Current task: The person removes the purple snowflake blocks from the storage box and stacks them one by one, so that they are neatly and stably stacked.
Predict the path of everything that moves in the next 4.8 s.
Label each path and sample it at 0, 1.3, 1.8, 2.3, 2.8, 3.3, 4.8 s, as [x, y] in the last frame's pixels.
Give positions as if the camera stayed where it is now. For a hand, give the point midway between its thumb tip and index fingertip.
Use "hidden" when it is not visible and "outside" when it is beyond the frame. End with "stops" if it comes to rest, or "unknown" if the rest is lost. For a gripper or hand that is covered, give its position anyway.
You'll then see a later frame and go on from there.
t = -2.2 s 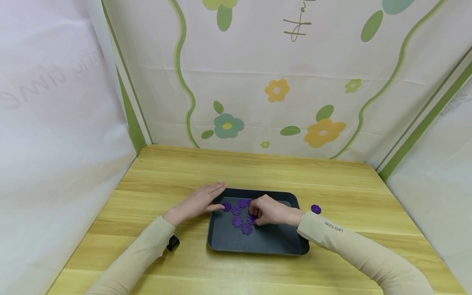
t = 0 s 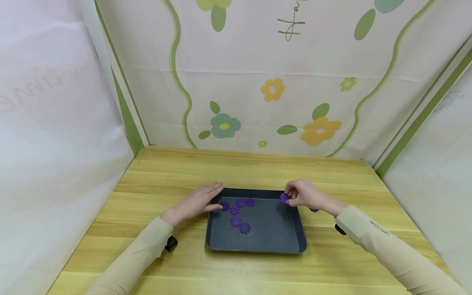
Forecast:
purple snowflake block: [284, 197] [312, 202] [312, 206] [313, 207] [313, 206] [313, 207] hidden
right hand: [288, 201] [315, 206] [316, 210] [317, 210] [317, 210] [317, 210] [284, 207]

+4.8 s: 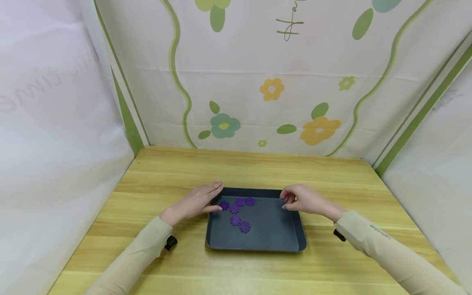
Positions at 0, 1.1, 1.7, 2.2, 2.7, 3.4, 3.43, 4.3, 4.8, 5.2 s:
purple snowflake block: [245, 227] [245, 227] [245, 227] [245, 227] [243, 226] [243, 227] [243, 227] [246, 225] [250, 218] [258, 210]
right hand: [283, 205] [259, 219] [250, 225] [245, 229] [244, 228] [245, 229] [245, 229] [248, 226] [253, 220] [261, 213]

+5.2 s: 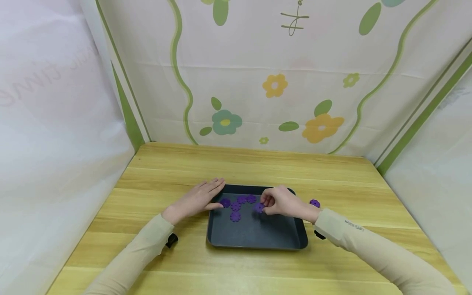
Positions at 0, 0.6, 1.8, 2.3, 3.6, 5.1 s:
purple snowflake block: [260, 207] [278, 201] [303, 195] [311, 196] [315, 202] [315, 202]
right hand: [263, 211] [282, 205] [309, 198] [316, 201] [320, 207] [318, 202]

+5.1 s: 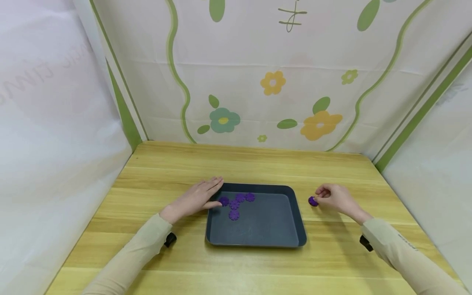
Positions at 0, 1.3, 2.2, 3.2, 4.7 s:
right hand: [317, 199] [272, 196] [256, 201] [252, 201] [249, 203]

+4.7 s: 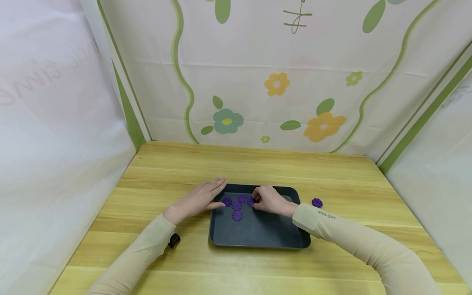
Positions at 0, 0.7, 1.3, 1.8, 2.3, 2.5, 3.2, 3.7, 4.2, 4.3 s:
purple snowflake block: [251, 202] [252, 203] [253, 204] [254, 205] [260, 199] [264, 197] [281, 191] [295, 193] [307, 194] [310, 195]
right hand: [252, 204] [253, 206] [254, 207] [255, 208] [262, 203] [267, 201] [284, 195] [299, 196] [311, 198] [314, 199]

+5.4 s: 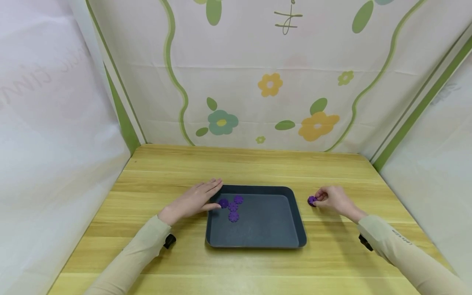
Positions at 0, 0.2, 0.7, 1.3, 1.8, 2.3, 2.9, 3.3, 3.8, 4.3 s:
right hand: [316, 204] [316, 204] [316, 204] [316, 204] [315, 197] [299, 195] [274, 198] [262, 200] [248, 201] [241, 201]

